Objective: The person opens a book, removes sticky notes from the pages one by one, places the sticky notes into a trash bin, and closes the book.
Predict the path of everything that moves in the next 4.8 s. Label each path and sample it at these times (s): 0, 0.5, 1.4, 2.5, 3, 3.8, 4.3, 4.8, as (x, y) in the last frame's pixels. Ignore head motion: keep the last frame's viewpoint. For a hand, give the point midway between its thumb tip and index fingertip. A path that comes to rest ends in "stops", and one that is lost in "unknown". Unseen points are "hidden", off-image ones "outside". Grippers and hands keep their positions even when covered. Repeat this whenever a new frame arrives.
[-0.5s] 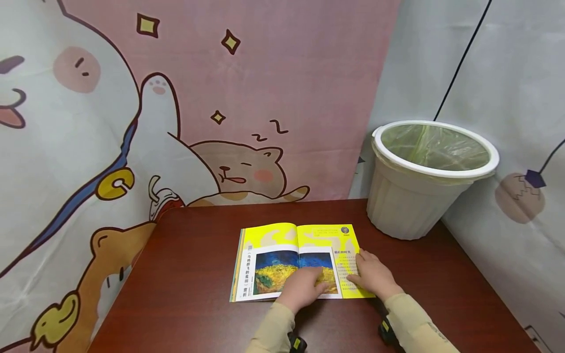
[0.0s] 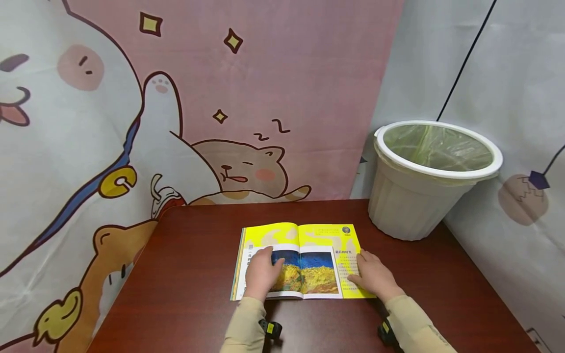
book with yellow illustrated pages: (300, 261) (300, 261) (300, 261) (300, 261) (301, 260) (298, 259) (315, 261) (321, 262)
left hand: (281, 256) (252, 262) (248, 267) (249, 264) (245, 265) (255, 241) (308, 239) (333, 252)

